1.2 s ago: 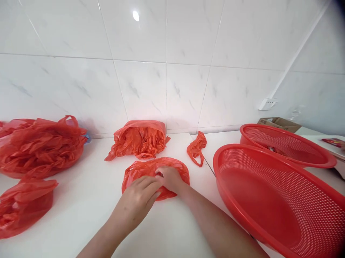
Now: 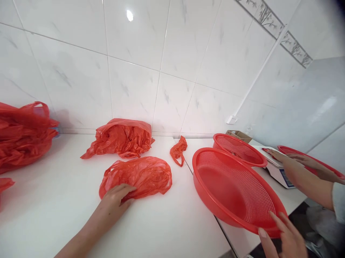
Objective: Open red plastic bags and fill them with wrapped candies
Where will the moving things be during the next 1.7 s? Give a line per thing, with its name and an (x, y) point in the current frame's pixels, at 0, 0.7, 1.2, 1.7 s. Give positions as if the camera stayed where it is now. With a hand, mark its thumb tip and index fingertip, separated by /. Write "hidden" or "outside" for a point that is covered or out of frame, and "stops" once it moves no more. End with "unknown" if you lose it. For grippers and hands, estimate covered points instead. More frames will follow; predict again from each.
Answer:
red plastic colander basket: (237, 190) (223, 180) (203, 155) (196, 142)
right hand: (262, 229)/(267, 212) (219, 205)/(224, 193) (197, 177)/(202, 164) (196, 160)/(197, 148)

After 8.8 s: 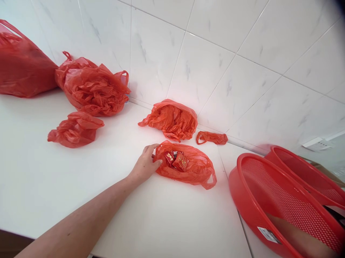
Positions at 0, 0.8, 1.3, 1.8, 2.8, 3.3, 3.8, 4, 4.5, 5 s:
red plastic bag: (184, 166) (184, 167) (184, 166) (183, 166) (203, 149) (191, 151) (185, 152) (191, 158) (184, 151) (191, 164)
handful of red wrapped candies: (176, 160) (176, 160) (176, 160) (176, 160) (195, 144) hidden hidden hidden hidden hidden
red wrapped candy: hidden hidden (232, 182) (193, 165) hidden hidden hidden hidden hidden hidden
left hand: (159, 160)/(160, 147) (160, 160)/(161, 147) (159, 161)/(160, 146) (160, 158)/(158, 144) (190, 118)/(185, 108) (153, 123)/(152, 113) (175, 153)/(169, 133) (178, 151)/(174, 142) (166, 145)/(164, 139) (170, 150)/(168, 142)

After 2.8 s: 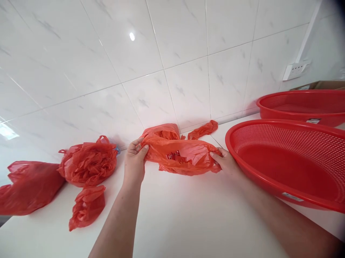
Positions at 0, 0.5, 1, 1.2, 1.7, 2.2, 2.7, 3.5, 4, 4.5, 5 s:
red plastic bag: (182, 158) (171, 168) (175, 168) (182, 170) (174, 168) (182, 177) (184, 180) (185, 184) (188, 192) (185, 197) (191, 193)
left hand: (150, 146)/(145, 140) (126, 170)/(125, 161) (162, 178)/(153, 162) (167, 172)/(163, 165) (156, 173)/(155, 168) (159, 176)/(158, 169) (156, 176)/(161, 171) (159, 177)/(161, 174) (165, 177)/(166, 178) (179, 185)/(180, 181) (184, 188)/(184, 181)
right hand: (209, 153)/(211, 156) (217, 151)/(209, 148) (200, 166)/(203, 166) (203, 166)/(208, 173) (200, 167)/(199, 151) (192, 164)/(191, 165) (207, 155)/(206, 162) (209, 153)/(207, 158) (203, 160)/(198, 169) (179, 193)/(180, 168) (194, 165)/(203, 179)

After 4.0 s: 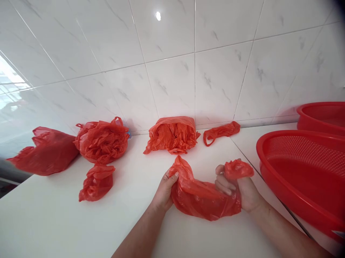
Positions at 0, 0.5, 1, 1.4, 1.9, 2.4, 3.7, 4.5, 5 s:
red plastic bag: (205, 196) (201, 200) (208, 198) (205, 195) (203, 198) (206, 200) (207, 203) (212, 198) (219, 183)
left hand: (179, 173)/(180, 174) (193, 185)/(195, 180) (201, 191)/(200, 182) (190, 178)/(189, 183) (197, 184)/(194, 183) (201, 193)/(196, 178) (201, 192)/(198, 192) (199, 190)/(198, 194) (201, 194)/(201, 200)
right hand: (227, 164)/(220, 173) (197, 195)/(197, 167) (216, 167)/(225, 185) (214, 174)/(213, 182) (203, 183)/(193, 178) (204, 180)/(206, 186) (210, 184)/(203, 181) (217, 174)/(219, 169) (235, 163)/(238, 158)

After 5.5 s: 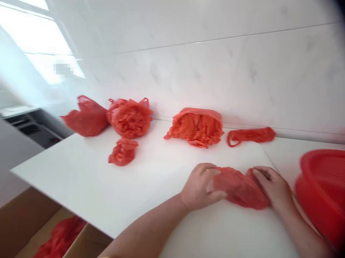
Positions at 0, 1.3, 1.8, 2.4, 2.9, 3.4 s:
red plastic bag: (240, 188) (141, 151) stops
red plastic bag: (252, 135) (252, 135) (251, 134) (225, 167) (202, 164) (202, 162)
left hand: (226, 196)/(222, 174) (170, 153)/(169, 146) (170, 156)/(170, 152) (190, 171)/(202, 166) (184, 158)/(183, 160) (174, 152)/(172, 154)
right hand: (251, 170)/(252, 169) (230, 152)/(233, 142) (230, 149)/(232, 142) (200, 192)/(197, 189) (216, 177)/(208, 173) (241, 163)/(239, 163)

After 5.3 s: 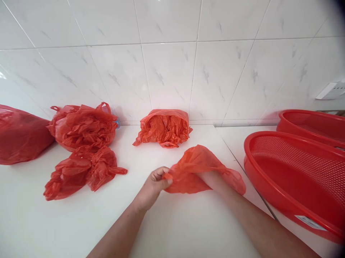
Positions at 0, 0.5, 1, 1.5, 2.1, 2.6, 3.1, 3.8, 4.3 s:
red plastic bag: (198, 171) (187, 179) (178, 186) (180, 183) (183, 184) (187, 182) (186, 184) (184, 186) (184, 182)
left hand: (173, 180)/(171, 180) (187, 202)/(201, 205) (173, 188)/(173, 171) (171, 195)/(173, 170) (177, 184)/(183, 173) (176, 196)/(183, 194) (169, 182)/(177, 173) (170, 188)/(173, 170) (169, 188)/(172, 171)

